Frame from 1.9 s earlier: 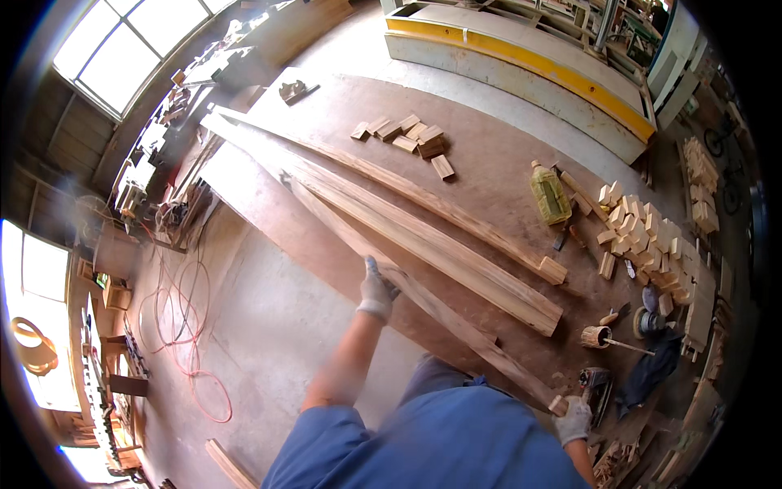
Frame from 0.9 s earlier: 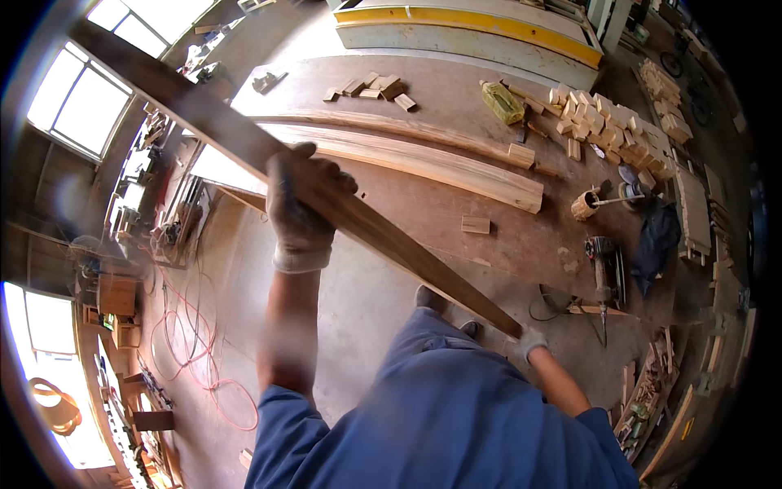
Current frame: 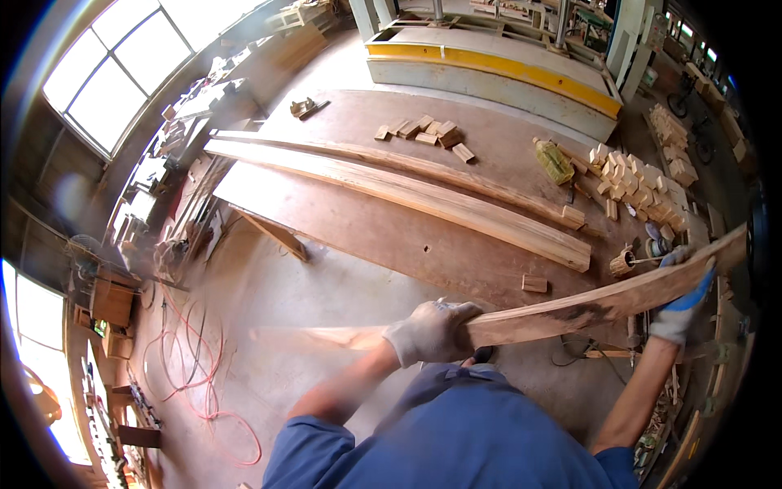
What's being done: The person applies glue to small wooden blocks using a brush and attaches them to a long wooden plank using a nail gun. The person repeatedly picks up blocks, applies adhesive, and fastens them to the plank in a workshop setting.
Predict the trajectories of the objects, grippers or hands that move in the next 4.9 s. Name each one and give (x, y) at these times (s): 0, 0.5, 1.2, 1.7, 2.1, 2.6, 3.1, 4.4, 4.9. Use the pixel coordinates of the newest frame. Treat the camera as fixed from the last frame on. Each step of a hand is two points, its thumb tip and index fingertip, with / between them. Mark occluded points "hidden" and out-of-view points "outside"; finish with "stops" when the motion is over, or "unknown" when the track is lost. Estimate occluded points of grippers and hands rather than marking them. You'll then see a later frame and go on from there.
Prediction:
long wooden plank: (477, 331) (390, 299) (375, 210) (379, 211) (421, 210) (435, 209) (459, 216) (450, 220) (450, 220)
small wooden block: (534, 284) (534, 284) (534, 284) (534, 284) (534, 284) (534, 284) (535, 283) (597, 248) (593, 244)
left hand: (470, 346)/(481, 313) (479, 314)/(496, 291) (384, 207)/(393, 207) (397, 216)/(406, 210) (455, 220)/(456, 217) (429, 208)/(436, 192) (438, 205)/(448, 185) (590, 269)/(595, 267) (581, 258)/(578, 248)
right hand: (705, 263)/(691, 241) (654, 311)/(639, 301) (604, 358)/(595, 352) (575, 320)/(564, 320) (514, 261)/(506, 260) (496, 269)/(489, 271) (522, 297)/(520, 301) (575, 316)/(575, 321) (581, 326)/(583, 333)

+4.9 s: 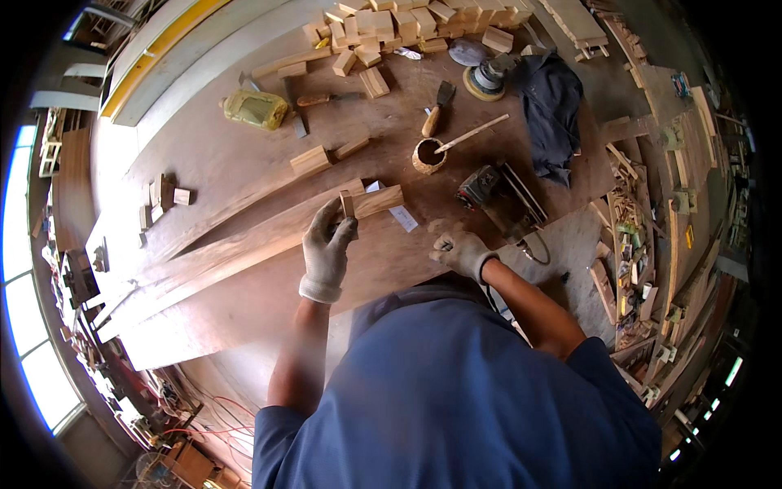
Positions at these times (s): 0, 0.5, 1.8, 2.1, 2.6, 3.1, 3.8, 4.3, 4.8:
small wooden block: (347, 205) (374, 172) (387, 159) (389, 158) (391, 162) (396, 160) (408, 165) (404, 163) (410, 167)
wooden glue brush stick: (472, 132) (473, 132) (488, 137) (489, 142) (488, 147) (482, 148) (492, 145) (486, 182) (499, 146)
left hand: (352, 220)/(345, 201) (367, 172)/(371, 163) (369, 157)/(385, 154) (369, 157)/(390, 154) (376, 163)/(394, 157) (375, 160)/(400, 157) (386, 163)/(412, 159) (382, 162)/(403, 156) (384, 165)/(412, 161)
right hand: (433, 255)/(443, 255) (455, 138)/(460, 137) (484, 126)/(479, 134) (487, 132)/(482, 141) (492, 136)/(485, 143) (520, 140)/(507, 144) (510, 141)/(498, 141) (500, 172)/(487, 174) (514, 143)/(501, 144)

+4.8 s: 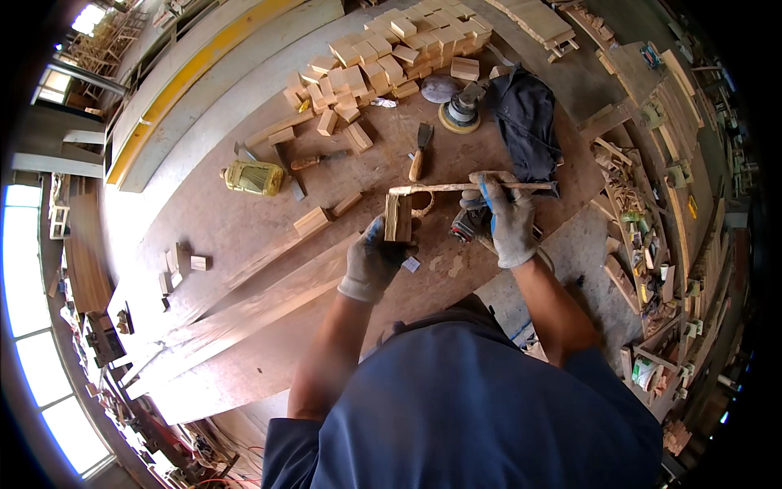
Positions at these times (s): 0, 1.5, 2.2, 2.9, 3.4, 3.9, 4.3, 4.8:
small wooden block: (398, 218) (387, 216) (376, 209) (378, 207) (378, 208) (382, 209) (385, 215) (382, 215)
wooden glue brush stick: (469, 187) (476, 185) (469, 204) (460, 234) (464, 214) (460, 217) (464, 177) (468, 183)
left hand: (375, 219)/(400, 210) (363, 218)/(389, 207) (354, 211)/(380, 200) (358, 210)/(380, 201) (356, 212)/(380, 201) (360, 213)/(382, 202) (362, 217)/(385, 204) (370, 222)/(384, 206)
right hand: (487, 178)/(476, 180) (491, 176)/(482, 176) (482, 211)/(475, 209) (468, 228)/(461, 226) (475, 217)/(468, 216) (472, 215)/(462, 217) (476, 179)/(465, 177) (483, 182)/(474, 178)

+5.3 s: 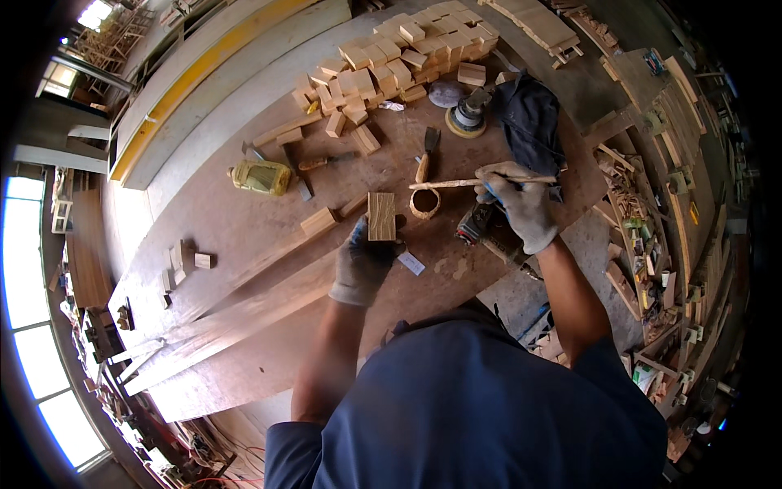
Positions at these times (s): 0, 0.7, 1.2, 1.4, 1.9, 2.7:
small wooden block: (381, 216) (376, 248) (387, 242) stops
wooden glue brush stick: (481, 182) (453, 170) stops
left hand: (358, 220)/(382, 208) (373, 261)/(374, 239) (386, 257)/(392, 238) (385, 260)/(391, 238) (393, 259)/(392, 232) (392, 251)/(383, 238)
right hand: (488, 175)/(480, 175) (442, 239)/(449, 231) (444, 271)/(452, 267) (443, 272)/(451, 267) (429, 269)/(431, 268) (383, 244)/(392, 243)

